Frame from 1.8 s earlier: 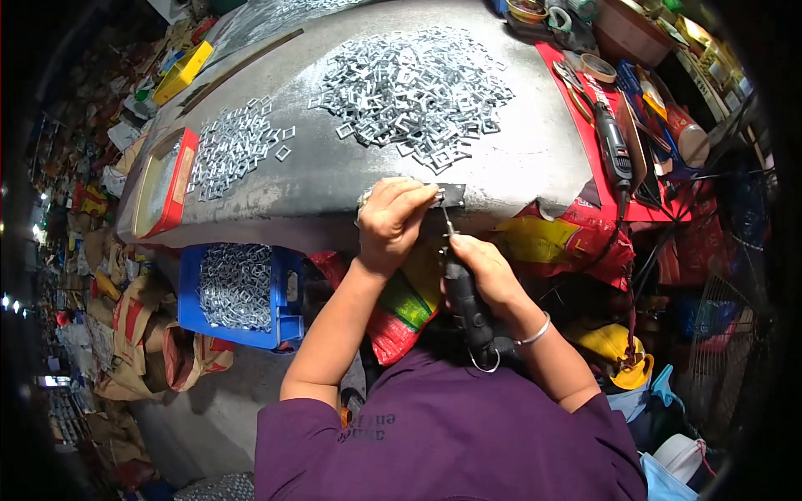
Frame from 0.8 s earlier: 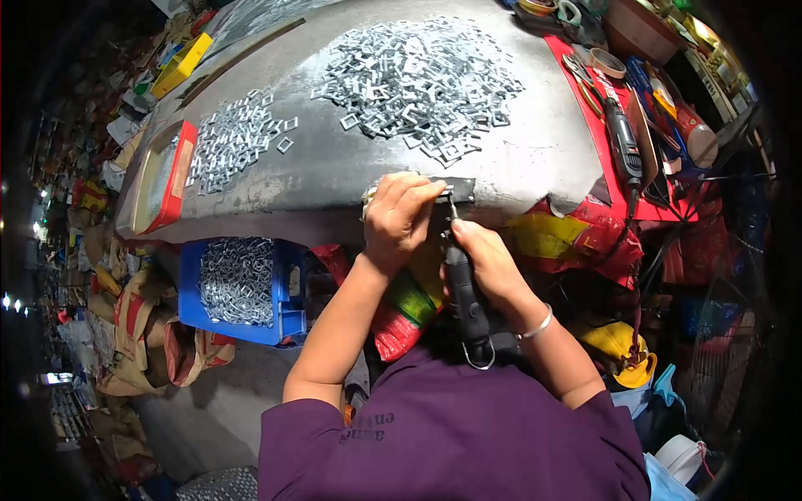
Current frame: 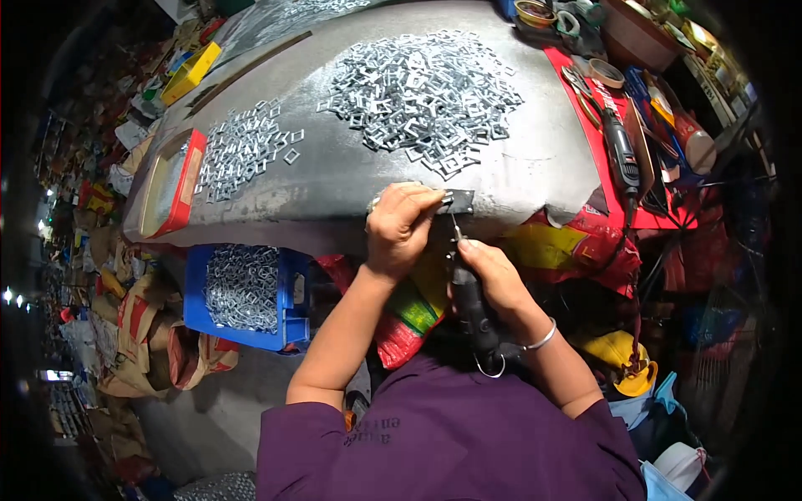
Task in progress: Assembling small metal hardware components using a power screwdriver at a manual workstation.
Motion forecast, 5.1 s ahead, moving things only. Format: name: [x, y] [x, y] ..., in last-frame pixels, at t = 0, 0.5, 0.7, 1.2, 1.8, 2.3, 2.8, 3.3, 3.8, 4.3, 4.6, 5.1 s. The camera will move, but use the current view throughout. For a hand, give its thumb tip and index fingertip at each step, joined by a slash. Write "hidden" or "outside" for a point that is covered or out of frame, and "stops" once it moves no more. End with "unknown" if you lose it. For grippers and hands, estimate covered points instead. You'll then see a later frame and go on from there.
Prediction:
black rotary power tool: [472, 304] [473, 300] [457, 299] [479, 313] [481, 312] [466, 302] [462, 302] [472, 310] [472, 314] [466, 296] [466, 302] [466, 309]
small square metal buckle: hidden hidden hidden hidden [416, 135] [444, 200] [445, 202] hidden hidden hidden hidden hidden
small square metal buckle: hidden hidden hidden hidden [356, 146] [356, 146] [356, 146] [356, 146] [409, 170] [448, 202] [449, 202] [426, 199]
left hand: [434, 206]/[441, 195] [435, 214]/[446, 197] [435, 214]/[446, 200] [310, 150]/[308, 136] [406, 162]/[415, 141] [432, 214]/[442, 199] [432, 216]/[442, 201] [378, 181]/[381, 164] [406, 180]/[405, 167] [432, 213]/[444, 201] [432, 216]/[444, 198] [415, 203]/[425, 189]
right hand: [466, 247]/[457, 268] [463, 225]/[450, 255] [453, 226]/[440, 254] [466, 259]/[463, 280] [468, 263]/[466, 280] [457, 237]/[446, 262] [454, 228]/[443, 258] [461, 252]/[460, 272] [461, 262]/[459, 279] [460, 225]/[447, 254] [460, 225]/[448, 254] [459, 245]/[453, 269]

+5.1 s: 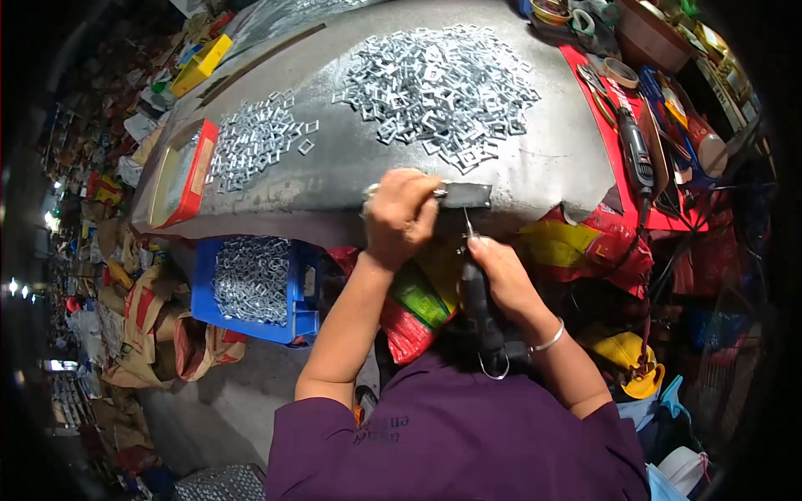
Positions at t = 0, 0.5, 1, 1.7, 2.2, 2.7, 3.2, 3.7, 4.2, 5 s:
black rotary power tool: [479, 304] [479, 312] [478, 299] [468, 295] [483, 308] [485, 308] [477, 290] [468, 292] [542, 275] [578, 119]
small square metal buckle: hidden [407, 132] [464, 194] [463, 195] hidden hidden hidden hidden hidden hidden
left hand: [428, 197]/[440, 183] [400, 135]/[400, 123] [448, 202]/[459, 191] [446, 203]/[459, 191] [327, 144]/[325, 133] [456, 186]/[468, 176] [441, 207]/[451, 191] [445, 211]/[459, 193] [337, 160]/[328, 141] [339, 321]/[326, 309]
right hand: [473, 240]/[466, 264] [467, 262]/[467, 279] [472, 229]/[461, 255] [465, 222]/[456, 250] [473, 252]/[472, 275] [478, 253]/[471, 273] [469, 217]/[453, 248] [465, 221]/[449, 251] [511, 219]/[498, 232] [565, 93]/[569, 74]

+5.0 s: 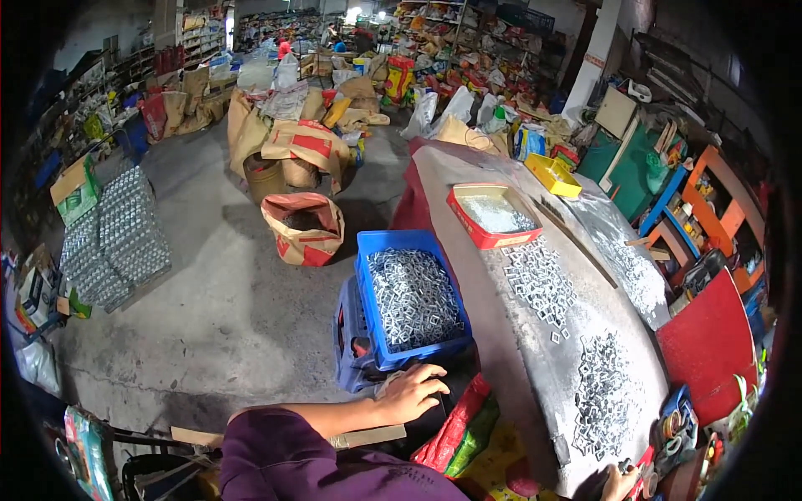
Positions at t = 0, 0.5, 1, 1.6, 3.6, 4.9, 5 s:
left hand: [434, 402]/[445, 391] [426, 396]/[437, 383] [410, 416]/[426, 400] [405, 418]/[420, 402] unknown
right hand: [619, 467]/[632, 462] [666, 459]/[667, 454] [507, 72]/[605, 13] outside/[613, 498] outside outside outside

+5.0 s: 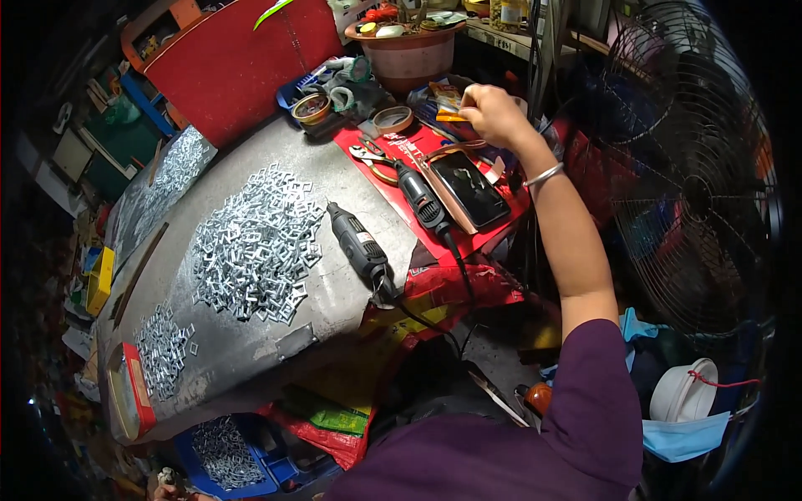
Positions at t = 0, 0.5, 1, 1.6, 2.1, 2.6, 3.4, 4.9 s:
black rotary power tool: [361, 249] [361, 249] [361, 249] [361, 249] [355, 245] [328, 358] [314, 410] [372, 395]
small square metal buckle: hidden hidden hidden hidden [240, 290] [248, 319] [243, 343] [301, 339]
left hand: [159, 484]/[157, 481] [167, 476]/[169, 470] [194, 468]/[196, 460] [238, 300]/[235, 290] [237, 295]/[236, 285] [240, 318]/[238, 313] [241, 348]/[238, 343] [299, 345]/[295, 337]
right hand: [466, 116]/[470, 115] [455, 162]/[469, 148] [467, 189]/[497, 170] [408, 174]/[423, 148] [346, 237]/[350, 218] [317, 367]/[301, 341] [316, 428]/[303, 406] [350, 399]/[340, 377]

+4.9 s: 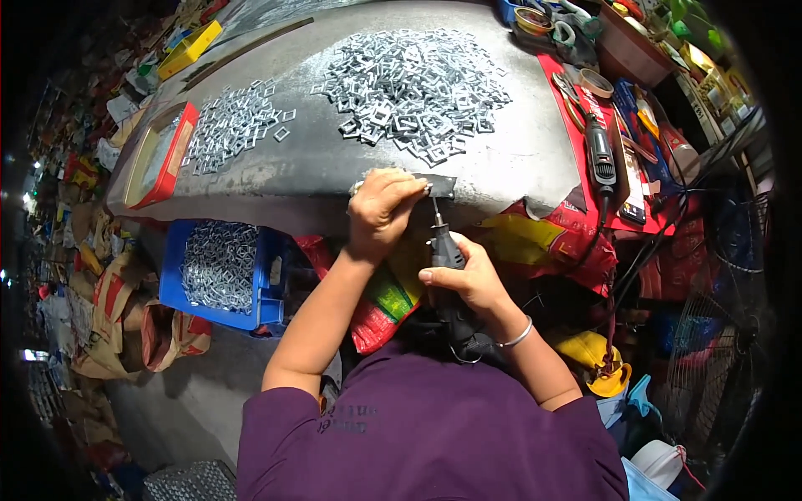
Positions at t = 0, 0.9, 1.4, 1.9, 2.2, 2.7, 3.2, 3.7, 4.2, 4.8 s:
black rotary power tool: [451, 286] [435, 275] [454, 289] [456, 289] [453, 286] [446, 271] [431, 273] [443, 293] [441, 276] [428, 271]
small square metal buckle: hidden hidden hidden [409, 136] [426, 185] [427, 186] [423, 185] hidden hidden hidden
small square metal buckle: hidden hidden hidden [348, 132] [348, 132] [348, 132] [348, 132] [353, 130] [426, 185] [427, 187]
left hand: [418, 192]/[426, 181] [413, 195]/[425, 185] [325, 148]/[326, 134] [394, 154]/[401, 138] [413, 191]/[424, 179] [411, 198]/[423, 182] [412, 196]/[423, 180] [348, 128]/[344, 120] [413, 194]/[423, 180] [413, 197]/[425, 183]
right hand: [429, 277]/[431, 249] [412, 263]/[413, 234] [431, 291]/[429, 262] [433, 289]/[430, 262] [429, 281]/[432, 260] [422, 261]/[423, 239] [411, 262]/[414, 239] [420, 292]/[421, 262] [420, 267]/[423, 245] [409, 259]/[412, 238]

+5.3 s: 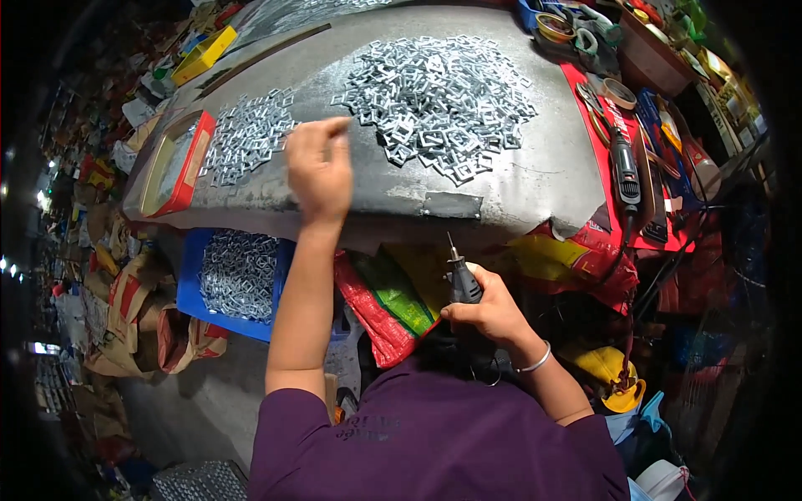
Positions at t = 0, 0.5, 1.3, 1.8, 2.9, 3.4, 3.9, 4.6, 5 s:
black rotary power tool: [470, 313] [469, 301] [450, 294] [468, 314] [460, 294] [474, 312] [475, 317] [467, 295] [459, 297]
small square metal buckle: hidden hidden hidden hidden hidden hidden [357, 145] [450, 204] [451, 205]
left hand: [344, 141]/[344, 129] [438, 211]/[445, 202] [432, 215]/[445, 204] [368, 125]/[369, 114] [430, 215]/[444, 204] [372, 173]/[375, 159] [360, 152]/[358, 146] [432, 215]/[444, 204] [433, 215]/[447, 203]
right hand: [445, 316]/[448, 287] [447, 301]/[449, 275] [431, 282]/[434, 261] [446, 311]/[449, 286] [436, 285]/[438, 262] [450, 307]/[453, 283] [451, 316]/[456, 291] [444, 284]/[447, 262] [440, 285]/[441, 261]

